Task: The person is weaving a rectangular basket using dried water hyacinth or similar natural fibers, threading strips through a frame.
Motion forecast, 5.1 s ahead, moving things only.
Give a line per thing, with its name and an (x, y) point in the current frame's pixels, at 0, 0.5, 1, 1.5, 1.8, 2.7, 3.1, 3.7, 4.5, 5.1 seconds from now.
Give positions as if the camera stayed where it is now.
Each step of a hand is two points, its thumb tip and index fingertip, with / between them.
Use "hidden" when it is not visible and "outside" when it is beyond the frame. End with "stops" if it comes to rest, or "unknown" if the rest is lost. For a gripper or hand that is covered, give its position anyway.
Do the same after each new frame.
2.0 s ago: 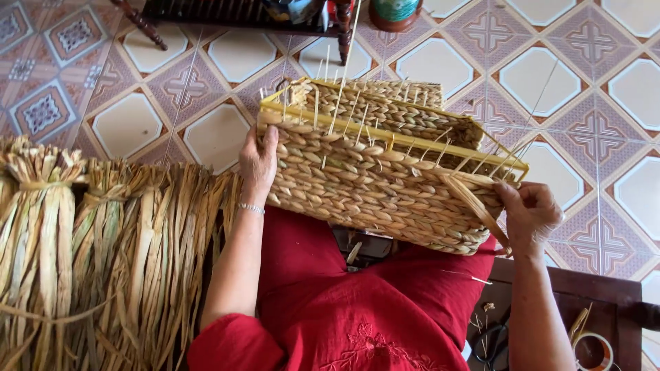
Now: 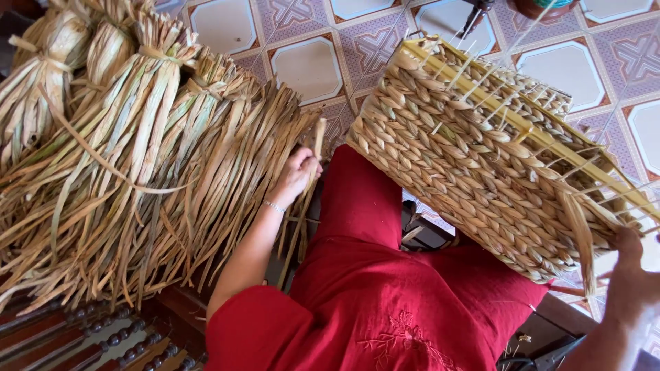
rectangular woven basket with yellow frame: hidden (488, 162) (504, 172) (508, 172) (504, 169) (509, 174) (503, 173) (489, 167) (505, 174) (505, 175)
dried water hyacinth strand: (312, 170) (506, 234) (591, 273) (612, 265) (607, 267) (651, 287) (609, 266) (612, 274) (649, 301) outside
left hand: (315, 159)/(319, 161) (482, 228)/(489, 221) (577, 225)/(598, 209) (556, 233)/(559, 231) (556, 223)/(570, 224) (564, 256)/(583, 241) (565, 235)/(578, 239) (575, 215)/(624, 213) (580, 266)/(609, 253) (583, 255)/(585, 252)

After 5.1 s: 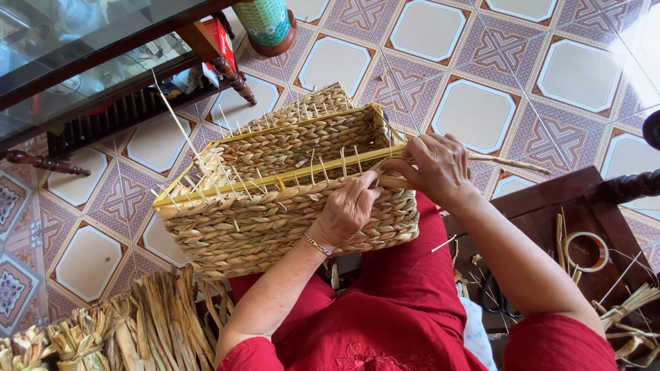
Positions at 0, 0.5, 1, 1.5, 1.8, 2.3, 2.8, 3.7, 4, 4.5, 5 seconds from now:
dried water hyacinth strand: (459, 158) (463, 180) (425, 183) (421, 159) (452, 163) (431, 180) (442, 189) (390, 110) (397, 99) (381, 103) (384, 95)
left hand: (376, 190)/(371, 189) (386, 159)/(380, 137) (381, 172)/(390, 148) (403, 175)/(396, 151) (390, 180)/(387, 179) (393, 157)/(392, 131) (392, 152)/(394, 126) (382, 186)/(387, 174) (388, 189)/(398, 163) (390, 201)/(395, 172) (394, 193)/(394, 167)
right hand: (385, 165)/(412, 159) (419, 176)/(428, 173) (426, 194)/(433, 179) (425, 150)/(430, 147) (401, 166)/(422, 156) (426, 184)/(438, 178) (485, 216)/(480, 204) (404, 186)/(400, 171) (404, 191)/(401, 173) (411, 157)/(402, 151) (398, 162)/(392, 159)

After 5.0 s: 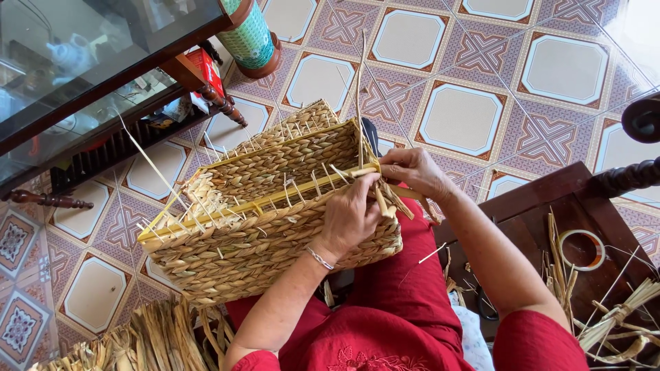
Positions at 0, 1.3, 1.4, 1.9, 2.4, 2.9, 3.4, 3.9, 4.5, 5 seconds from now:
rectangular woven basket with yellow frame: (271, 209) (276, 205) (276, 203) (271, 207) (270, 207) (268, 210) (256, 225) (254, 239) (296, 214) (284, 227)
dried water hyacinth strand: (359, 108) (442, 159) (445, 156) (448, 159) (426, 162) (403, 186) (370, 228) (309, 335) (303, 362) (324, 351)
left hand: (379, 203)/(375, 178) (379, 199)/(372, 156) (381, 194)/(371, 158) (373, 188)/(371, 177) (372, 186)/(374, 172) (389, 179)/(380, 183) (308, 206)/(304, 218) (184, 282)/(184, 291) (208, 267)/(204, 262) (236, 252)/(229, 236)
right hand: (381, 171)/(375, 168) (485, 130)/(482, 123) (486, 128)/(488, 124) (501, 130)/(501, 121) (416, 193)/(413, 182) (388, 170)/(391, 181) (385, 161)/(384, 161) (366, 164)/(352, 161) (402, 204)/(412, 210) (286, 264)/(273, 254)

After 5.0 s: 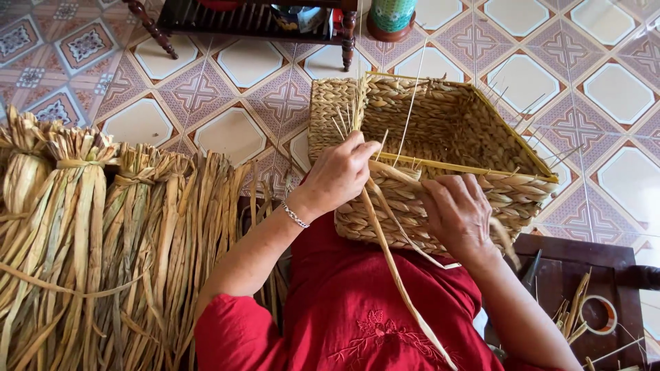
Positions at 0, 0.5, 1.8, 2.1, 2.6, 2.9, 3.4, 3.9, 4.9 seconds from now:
dried water hyacinth strand: (400, 283) (399, 293) (394, 188) (406, 212) (428, 257) (429, 257) (431, 254) (432, 256) (468, 209)
left hand: (365, 163)/(375, 147) (388, 185)/(381, 175) (369, 177)/(392, 158) (380, 193)/(399, 169) (389, 182)/(398, 161) (401, 184)/(403, 171) (378, 190)/(380, 190) (399, 169)/(402, 165) (399, 170)/(412, 143)
right hand: (421, 196)/(425, 180) (421, 171)/(422, 163) (408, 203)/(410, 195) (420, 194)/(410, 171) (447, 187)/(440, 190) (446, 188)/(441, 207) (422, 187)/(428, 181) (442, 222)/(448, 216) (539, 214)/(533, 203)

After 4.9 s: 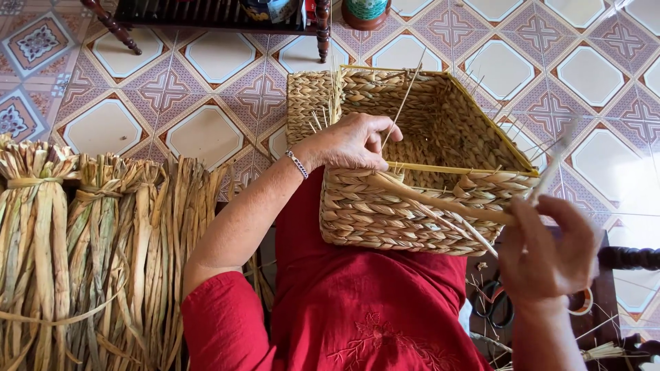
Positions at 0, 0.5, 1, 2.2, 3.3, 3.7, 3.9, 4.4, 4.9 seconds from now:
dried water hyacinth strand: (454, 208) (377, 215) (383, 214) (413, 117) (500, 146) (441, 163) (436, 179) (451, 211) (331, 190)
left hand: (384, 169)/(396, 141) (379, 174)/(401, 150) (379, 182)/(395, 180) (397, 161)/(371, 171) (387, 116)/(398, 117) (395, 171)/(402, 163) (408, 178)/(396, 173) (399, 193)/(400, 165) (369, 181)/(375, 181)
right hand: (523, 212)/(516, 203) (393, 199)/(385, 189) (385, 199)/(389, 182) (385, 202)/(376, 185) (430, 197)/(433, 189) (434, 181)/(447, 172) (437, 188)/(450, 193) (468, 241)/(492, 252) (390, 235)/(407, 204)

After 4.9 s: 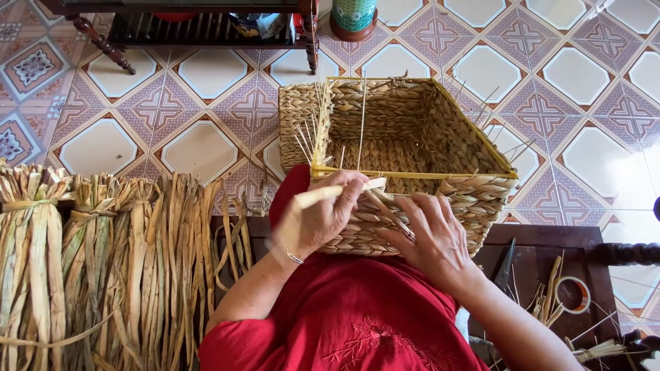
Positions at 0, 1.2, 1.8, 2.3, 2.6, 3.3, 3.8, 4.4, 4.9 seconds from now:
rectangular woven basket with yellow frame: (407, 168) (415, 166) (414, 167) (414, 166) (414, 164) (419, 164) (419, 166) (423, 169) (422, 172)
dried water hyacinth strand: (320, 194) (290, 243) stops
left hand: (358, 183)/(365, 183) (324, 121)/(330, 119) (408, 178)/(417, 177) (397, 162)/(397, 147) (365, 86)/(348, 108) (350, 172)/(340, 166) (330, 193)/(330, 188) (354, 172)/(330, 186) (355, 196)/(347, 185)
right hand: (382, 235)/(397, 204) (411, 177)/(432, 172) (400, 179)/(425, 161) (391, 208)/(397, 182) (393, 199)/(391, 177) (397, 192)/(387, 173) (398, 191)/(386, 174) (397, 191)/(387, 172) (392, 192)/(382, 175)

